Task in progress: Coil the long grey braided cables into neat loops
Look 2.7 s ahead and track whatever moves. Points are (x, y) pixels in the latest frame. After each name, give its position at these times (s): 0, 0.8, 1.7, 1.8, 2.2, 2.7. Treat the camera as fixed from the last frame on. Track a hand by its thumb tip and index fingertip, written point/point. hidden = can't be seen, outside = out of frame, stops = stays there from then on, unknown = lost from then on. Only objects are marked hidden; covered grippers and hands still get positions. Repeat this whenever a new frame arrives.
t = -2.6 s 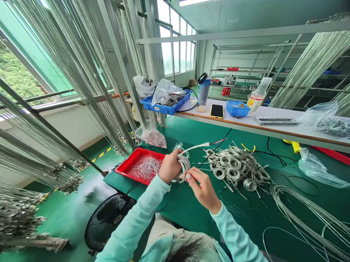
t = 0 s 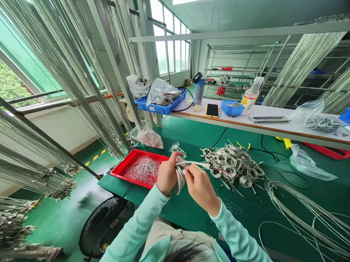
left hand: (181, 166)/(183, 158) (185, 166)/(184, 156) (183, 157)/(179, 152) (181, 153)/(176, 151) (186, 158)/(179, 154) (183, 158)/(179, 153)
right hand: (186, 169)/(182, 175) (187, 165)/(187, 164) (172, 183)/(172, 174) (166, 186)/(174, 175) (167, 188)/(171, 174) (178, 178)/(181, 164)

